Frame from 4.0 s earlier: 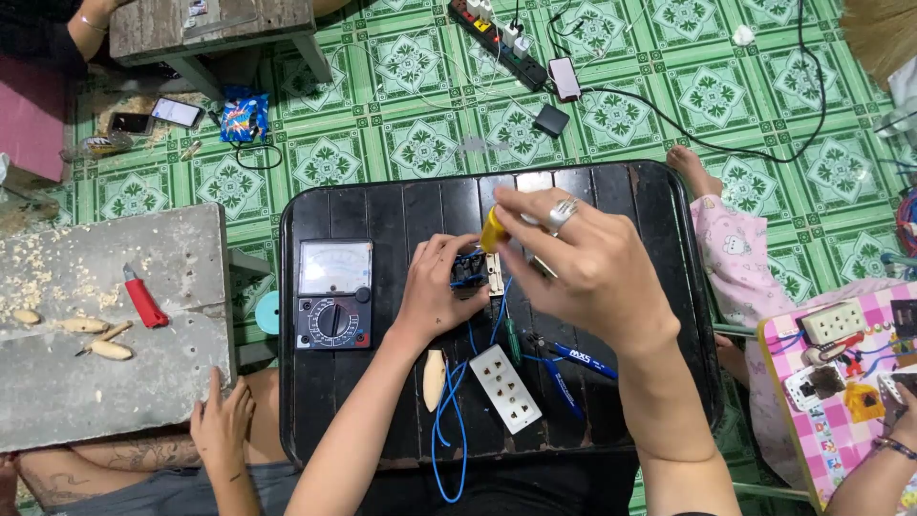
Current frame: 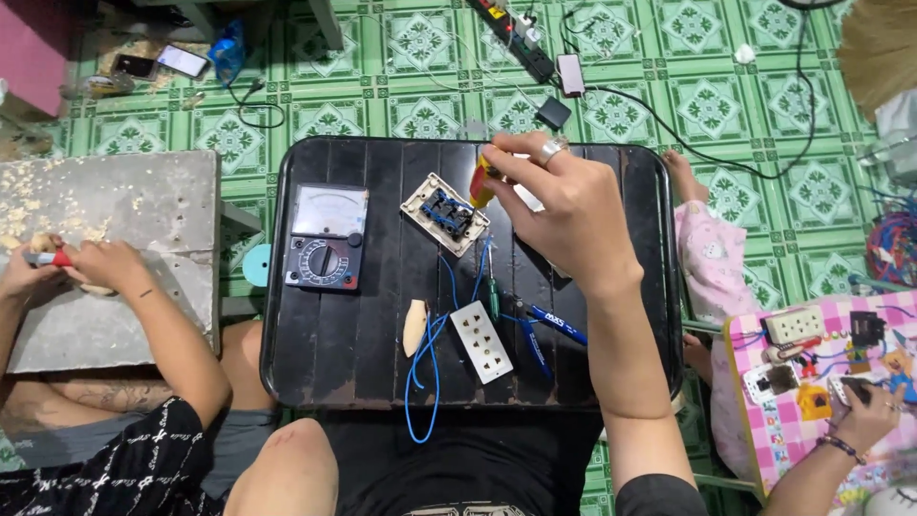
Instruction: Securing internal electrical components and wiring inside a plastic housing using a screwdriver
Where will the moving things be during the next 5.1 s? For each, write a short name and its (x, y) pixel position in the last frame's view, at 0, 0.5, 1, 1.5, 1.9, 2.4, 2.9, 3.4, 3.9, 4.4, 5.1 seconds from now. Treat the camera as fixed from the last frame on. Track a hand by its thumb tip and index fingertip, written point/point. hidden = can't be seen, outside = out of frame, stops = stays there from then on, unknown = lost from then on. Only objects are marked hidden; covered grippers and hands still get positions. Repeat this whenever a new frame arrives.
cream socket plate with black terminals and blue wiring: (444, 215) (444, 215) (452, 217) (448, 216) (447, 219) (442, 233) (442, 246) (451, 247) (453, 231) (460, 231) (453, 226)
yellow and red screwdriver: (483, 182) (482, 192) (472, 179) (460, 176) (463, 181) (454, 224) (504, 299) (525, 301) stops
right hand: (493, 172)/(484, 157) (489, 188)/(477, 170) (485, 178)/(480, 157) (481, 168)/(464, 148) (487, 168)/(479, 142) (483, 186)/(482, 157) (533, 327)/(529, 321) (497, 236)/(481, 219) (481, 240)/(471, 219) (484, 236)/(471, 225) (478, 225)/(466, 221)

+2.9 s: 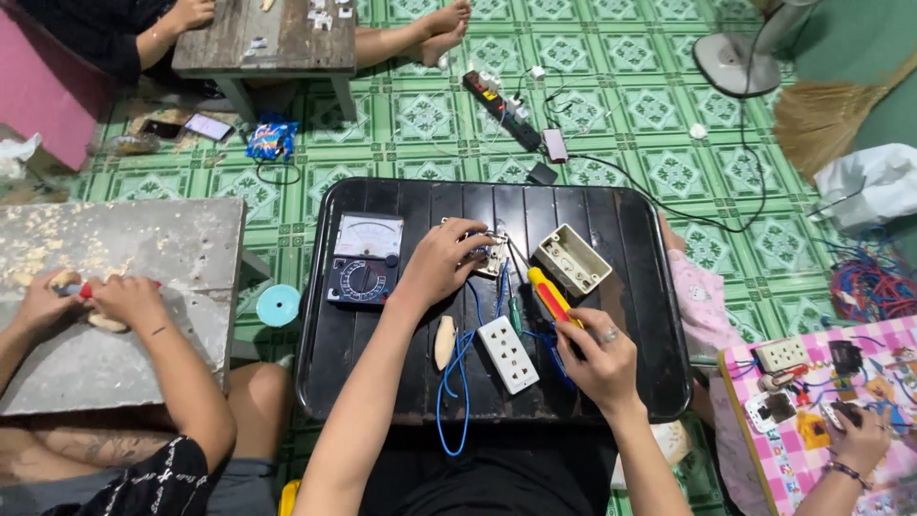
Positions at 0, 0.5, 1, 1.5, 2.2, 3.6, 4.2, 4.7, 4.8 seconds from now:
cream socket plate with black terminals and blue wiring: (483, 252) (489, 255) (490, 242) (497, 239) (491, 236) (485, 236) (487, 236) (498, 240) (500, 240)
right hand: (560, 326)/(559, 317) (525, 249)/(512, 233) (508, 256)/(499, 237) (511, 252)/(501, 241) (506, 242)/(497, 237) (503, 251)/(495, 245) (502, 250)/(494, 241) (580, 242)/(576, 231) (598, 265)/(597, 258)

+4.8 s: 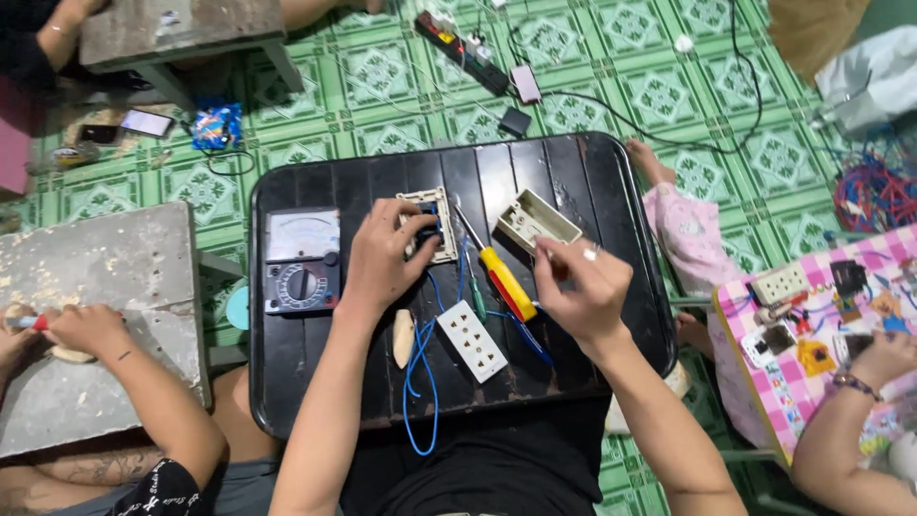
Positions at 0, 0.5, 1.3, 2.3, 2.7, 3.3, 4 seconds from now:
cream socket plate with black terminals and blue wiring: (430, 226) (424, 233) (431, 247) (410, 238) stops
small green screwdriver: (477, 294) (477, 294) (469, 293) (597, 330) (596, 337) (600, 322) (562, 273)
blue-handled pliers: (530, 328) (532, 307) (543, 282) stops
left hand: (435, 236)/(435, 220) (436, 230)/(437, 222) (439, 233)/(441, 231) (510, 249)/(504, 253) (518, 248)/(518, 248) (520, 255)/(512, 253) (467, 235)/(478, 232)
right hand: (537, 243)/(533, 237) (532, 328)/(533, 332) (472, 307)/(471, 288) (598, 348)/(604, 334) (598, 355)/(604, 341) (601, 339)/(607, 322) (568, 292)/(544, 260)

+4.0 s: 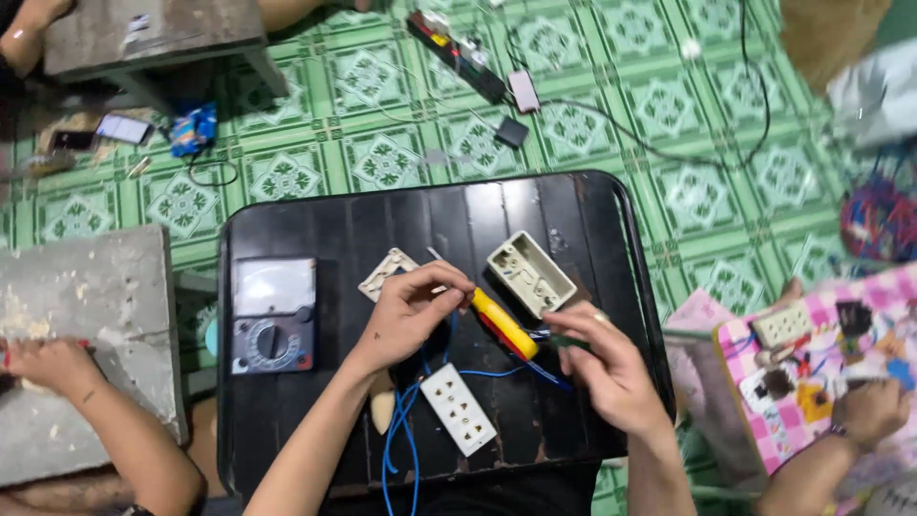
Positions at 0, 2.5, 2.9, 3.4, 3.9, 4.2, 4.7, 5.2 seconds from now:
cream socket plate with black terminals and blue wiring: (393, 280) (393, 280) (393, 280) (393, 280) (385, 308) (387, 306) (393, 309) (391, 295)
small green screwdriver: (563, 338) hidden hidden (428, 317) (434, 317) (438, 318) (445, 319) (452, 337)
right hand: (569, 359)/(543, 322) (335, 315)/(316, 295) (408, 327)/(383, 316) (407, 311)/(383, 297) (425, 315)/(402, 302) (425, 317)/(405, 302) (429, 317)/(408, 302) (430, 316)/(399, 306)

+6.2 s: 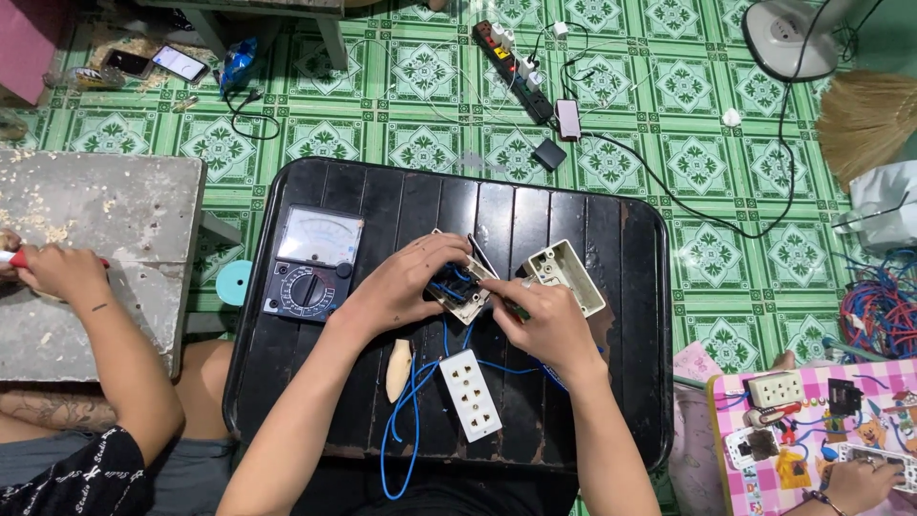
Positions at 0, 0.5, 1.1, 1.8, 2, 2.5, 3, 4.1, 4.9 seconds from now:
cream socket plate with black terminals and blue wiring: (460, 281) (463, 280) (472, 269) (470, 270) (467, 274) (476, 290) (476, 281) stops
small green screwdriver: (514, 308) (520, 300) (530, 295) (541, 290) (540, 295) (546, 303) hidden hidden hidden
left hand: (449, 304)/(468, 260) (442, 299)/(468, 254) (456, 287)/(482, 238) (459, 296)/(473, 236) (467, 301)/(478, 240) (483, 309)/(495, 247) (487, 292)/(486, 235) (495, 309)/(482, 232) (490, 312)/(475, 226)
right hand: (498, 298)/(485, 286) (502, 291)/(499, 289) (490, 279)/(489, 275) (515, 283)/(514, 283) (506, 288)/(511, 285) (507, 286)/(509, 288) (491, 291)/(479, 289) (507, 294)/(481, 279) (544, 292)/(537, 286)

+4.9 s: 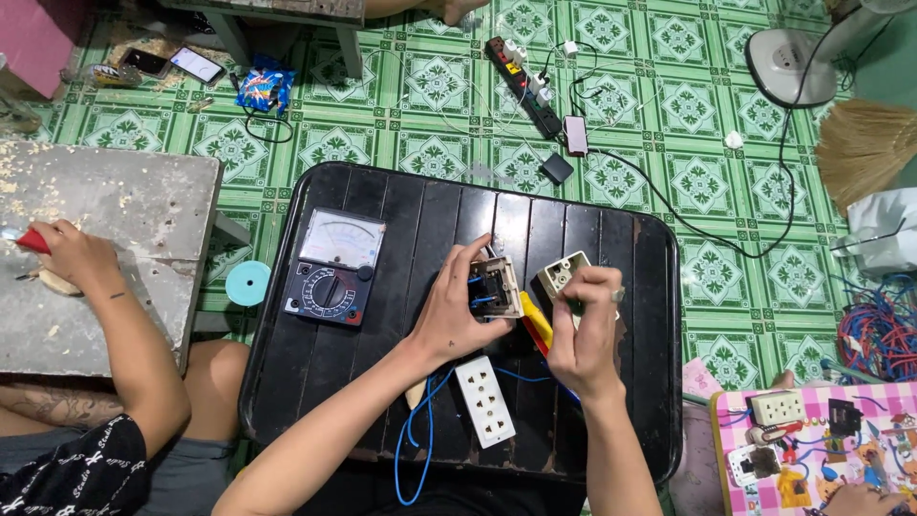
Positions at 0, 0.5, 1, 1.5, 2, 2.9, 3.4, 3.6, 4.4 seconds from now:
small green screwdriver: hidden (578, 286) (571, 283) (567, 280) (564, 279) (565, 276) (565, 274) (564, 273) (567, 281)
left hand: (503, 318)/(491, 234) (504, 320)/(498, 238) (505, 323)/(502, 241) stops
right hand: (560, 300)/(554, 294) (558, 288)/(607, 252) (553, 287)/(597, 259) (549, 286)/(591, 255) (557, 284)/(594, 250) (556, 280)/(587, 251) (570, 277)/(596, 244) (565, 279)/(594, 245) (570, 283)/(590, 255)

